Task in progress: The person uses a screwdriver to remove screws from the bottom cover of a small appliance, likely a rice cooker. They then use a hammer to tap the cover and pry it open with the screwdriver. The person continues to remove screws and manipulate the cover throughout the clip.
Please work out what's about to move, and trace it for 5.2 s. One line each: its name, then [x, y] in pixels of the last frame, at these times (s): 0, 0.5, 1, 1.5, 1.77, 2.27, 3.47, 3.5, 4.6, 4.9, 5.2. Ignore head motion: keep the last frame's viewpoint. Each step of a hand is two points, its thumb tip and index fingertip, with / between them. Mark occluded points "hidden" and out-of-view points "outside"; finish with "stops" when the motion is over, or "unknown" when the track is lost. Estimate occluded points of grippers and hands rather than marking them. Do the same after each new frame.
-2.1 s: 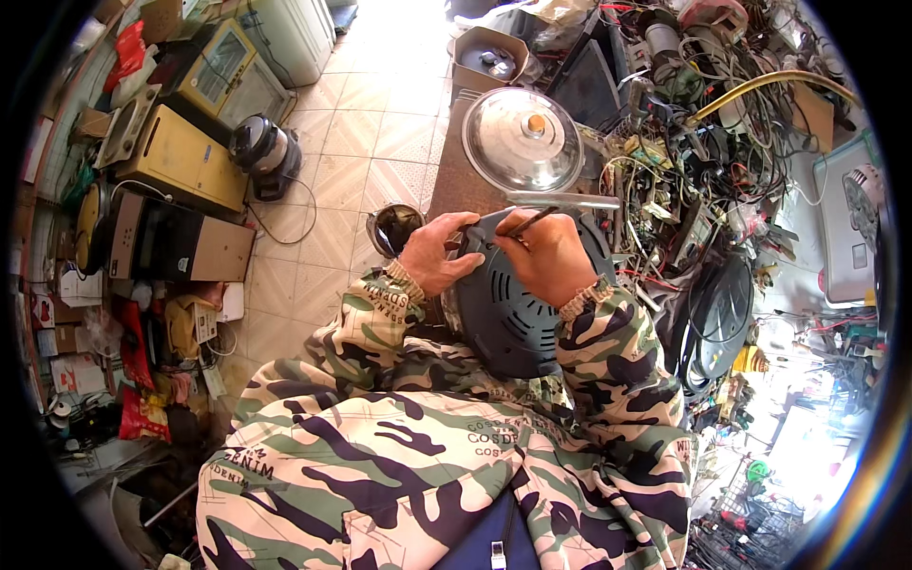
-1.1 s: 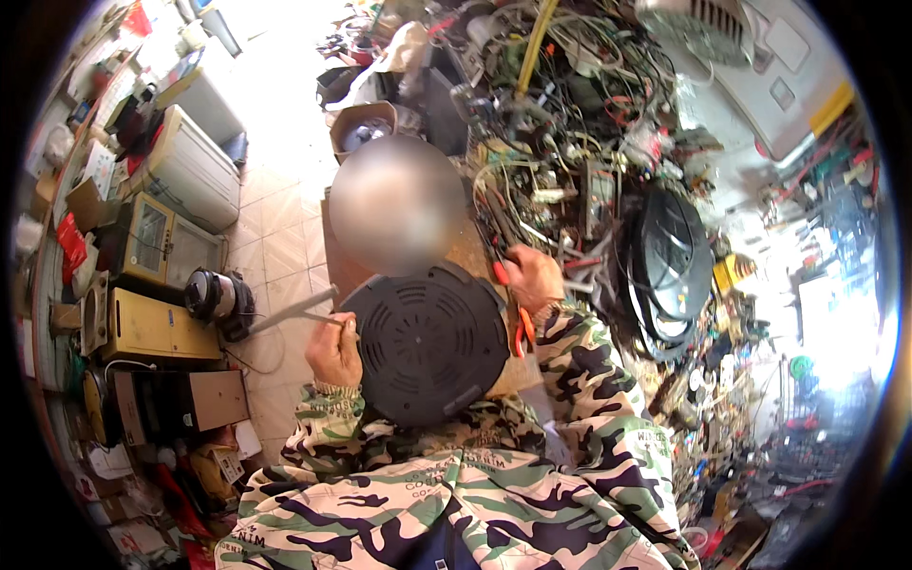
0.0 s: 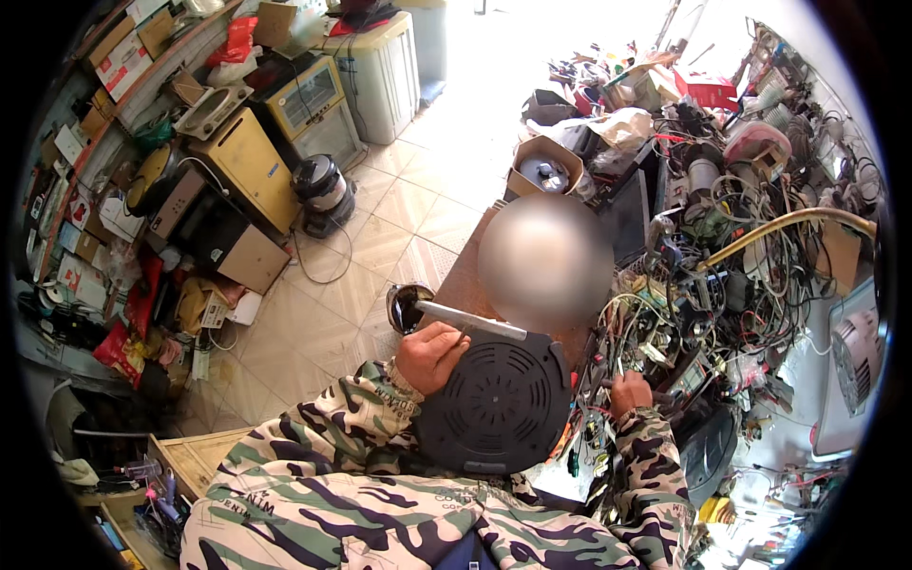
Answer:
T-handle metal screwdriver: [469, 323] [487, 305] [503, 302] [502, 295] [510, 298] [502, 296] [499, 307] [504, 304] [494, 354] [525, 376] [500, 372]
hammer with dark handle: [617, 365] [612, 354] [532, 317] [527, 298] [628, 286] [524, 299] [531, 297] [549, 297] hidden hidden hidden
left hand: [463, 342]/[464, 335] [467, 339]/[465, 332] [474, 338]/[471, 331] [471, 337]/[469, 330] [475, 338]/[473, 332] [470, 337]/[467, 332] [473, 337]/[470, 332] [472, 337]/[470, 332] [478, 359]/[478, 348] [493, 373]/[493, 359] [480, 382]/[474, 315]
right hand: [615, 388]/[620, 386] [600, 397]/[610, 370] [546, 362]/[558, 339] [556, 340]/[567, 317] [587, 354]/[603, 328] [554, 342]/[561, 318] [551, 343]/[562, 337] [554, 343]/[562, 336] [495, 364]/[507, 341] [516, 378]/[522, 375] [510, 388]/[514, 383]

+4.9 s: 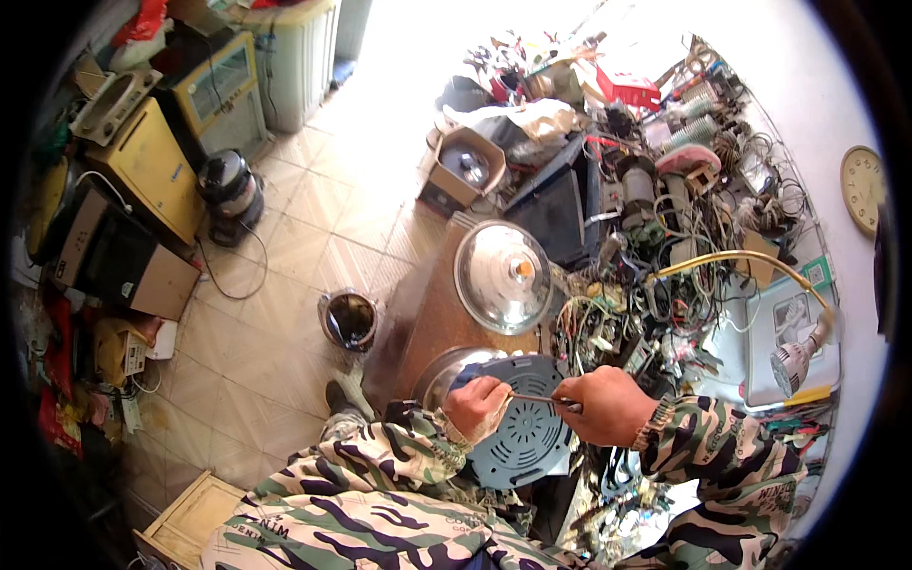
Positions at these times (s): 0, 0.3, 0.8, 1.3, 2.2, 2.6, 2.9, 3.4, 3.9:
T-handle metal screwdriver: [553, 400] [548, 408] [543, 417] [546, 434] [552, 432] [548, 441] [545, 443] [548, 433] [549, 428]
electric cooker with dark vented base: [506, 419] [504, 412] [499, 399] [487, 383] stops
left hand: [507, 399]/[507, 388] [499, 410]/[481, 352] [492, 416]/[490, 363] [519, 447]/[526, 418] [525, 442]/[528, 414] [521, 446]/[527, 420] [521, 442]/[525, 417] [519, 443]/[525, 418] [528, 436]/[519, 420]
right hand: [564, 410]/[560, 403] [566, 420]/[567, 415] [570, 436]/[558, 417] [578, 442]/[556, 420] [570, 446]/[562, 419] [567, 454]/[562, 441] [566, 456]/[563, 453] [575, 440]/[558, 422] [574, 447]/[561, 413]

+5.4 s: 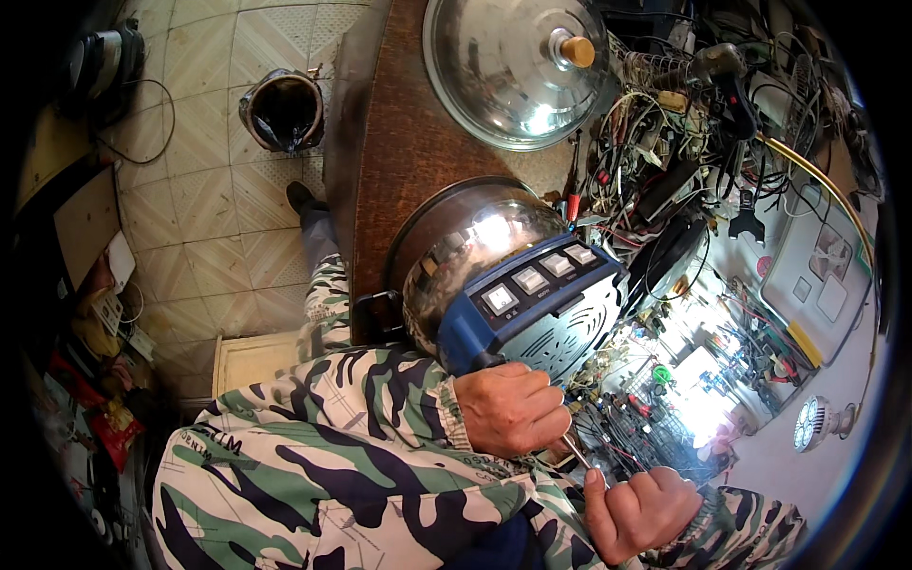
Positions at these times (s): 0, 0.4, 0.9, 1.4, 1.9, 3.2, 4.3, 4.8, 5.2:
T-handle metal screwdriver: [581, 457] [586, 461] [585, 466] [577, 464] [583, 461] [501, 396] [565, 323] [561, 341] [561, 338]
hammer with dark handle: hidden hidden hidden hidden hidden [660, 372] [737, 471] [671, 492] [699, 460]
left hand: [549, 433]/[540, 419] [548, 432]/[545, 414] [553, 438]/[544, 418] [544, 440]/[534, 423] [553, 436]/[539, 421] [548, 381]/[509, 363] [559, 348]/[529, 338] [565, 358]/[540, 347] [557, 359]/[530, 348]
right hand: [598, 488]/[604, 474] [607, 502]/[604, 470] [603, 502]/[603, 476] [596, 501]/[591, 484] [605, 497]/[604, 482] [760, 307]/[751, 277] [684, 478]/[724, 472] [656, 490]/[683, 483] [668, 472]/[689, 467]

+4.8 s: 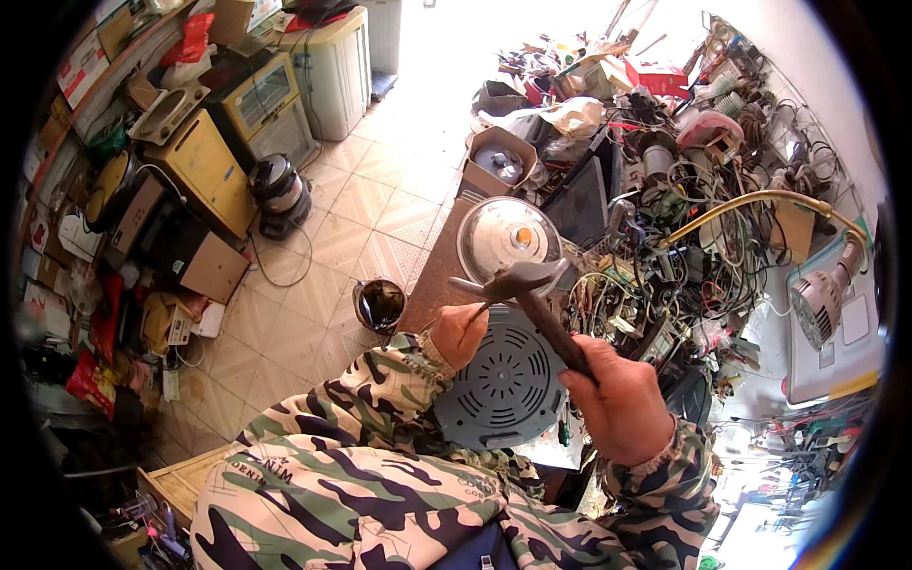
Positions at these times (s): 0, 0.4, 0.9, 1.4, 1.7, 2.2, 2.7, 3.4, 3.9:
T-handle metal screwdriver: [483, 304] [484, 304] [491, 304] [507, 330] [517, 340] [514, 357] [508, 374] [491, 374] [505, 401]
hammer with dark handle: [532, 299] [569, 304] [580, 370] hidden hidden hidden hidden hidden hidden
left hand: [485, 312]/[478, 324] [480, 312]/[472, 324] [485, 316]/[470, 326] [489, 333]/[485, 334] [513, 348]/[500, 345] [508, 374]/[499, 359] [502, 390]/[491, 370] [488, 390]/[480, 377] [491, 390]/[481, 376]
right hand: [567, 378]/[576, 339] [586, 380]/[595, 351] [577, 396]/[576, 409] [556, 334]/[585, 283] [518, 344]/[520, 323] [512, 356]/[510, 350] [517, 387]/[512, 361] [507, 364]/[500, 359] [514, 431]/[512, 426]

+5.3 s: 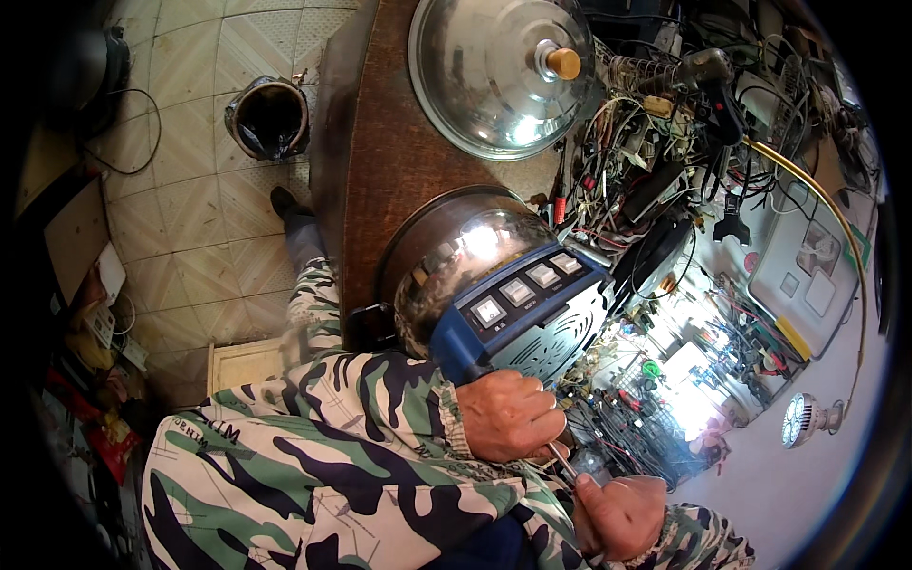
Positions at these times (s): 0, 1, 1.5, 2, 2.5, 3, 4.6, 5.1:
T-handle metal screwdriver: [566, 465] [575, 448] [578, 448] [587, 365] [555, 413] [550, 450] [464, 433] [465, 384]
hammer with dark handle: hidden hidden hidden [609, 299] [609, 299] [609, 299] [609, 299] [582, 287]
electric cooker with dark vented base: [496, 289] [496, 289] [511, 300] [499, 290] [490, 283] [515, 293] [491, 310] [491, 310]
left hand: [551, 448]/[531, 429] [561, 423]/[542, 409] [547, 376]/[567, 353] [495, 331]/[531, 312] [492, 323]/[512, 307] [517, 320]/[535, 313] [497, 406]/[471, 404] [487, 371]/[458, 368]
right hand: [576, 500]/[578, 499] [616, 481]/[599, 470] [596, 474]/[601, 464] [603, 387]/[597, 378] [566, 420]/[569, 415] [558, 461]/[563, 464] [576, 239]/[586, 229] [545, 252]/[556, 240]

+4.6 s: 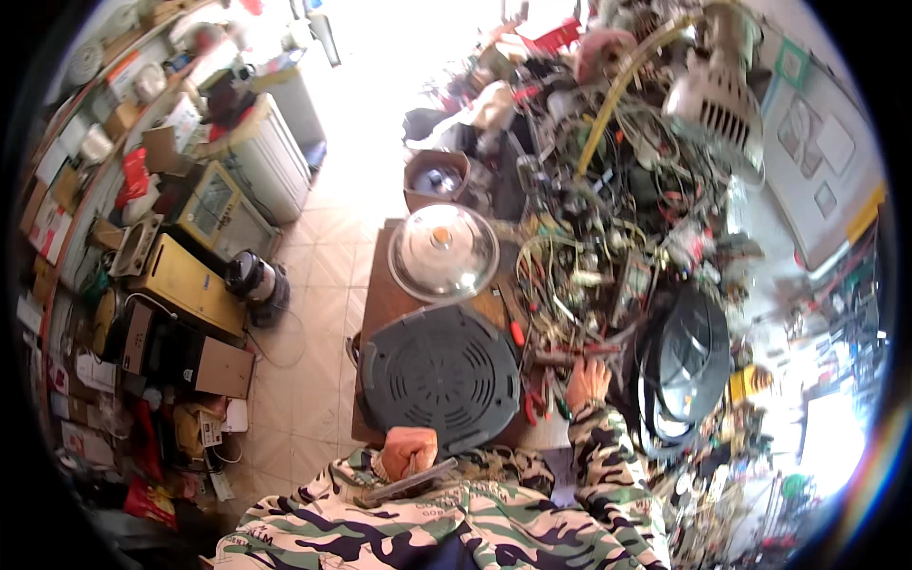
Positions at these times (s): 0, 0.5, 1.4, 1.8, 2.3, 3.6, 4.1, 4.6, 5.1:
T-handle metal screwdriver: [409, 480] [427, 450] [435, 441] [457, 433] [451, 444] [457, 446] [447, 468] [483, 483] [524, 489]
hammer with dark handle: [561, 359] [544, 372] [286, 473] [402, 524] [323, 472] [442, 396] [505, 367] hidden hidden
electric cooker with dark vented base: [437, 380] [437, 380] [437, 380] [437, 380] [437, 380] [437, 380] [437, 380] [437, 380] [477, 389]
left hand: [433, 444]/[420, 454] [436, 427]/[423, 436] [440, 426]/[421, 436] [438, 430]/[424, 437] [441, 427]/[431, 435] [437, 436]/[423, 442] [432, 437]/[419, 448] [476, 458]/[461, 455] [441, 368]/[429, 322]
right hand: [576, 367]/[581, 355] [558, 394]/[575, 385] [518, 500]/[519, 473] [586, 483]/[592, 455] [528, 493]/[528, 468] [594, 426]/[589, 421] [564, 379]/[574, 364] [438, 496]/[470, 445] [540, 493]/[584, 431]

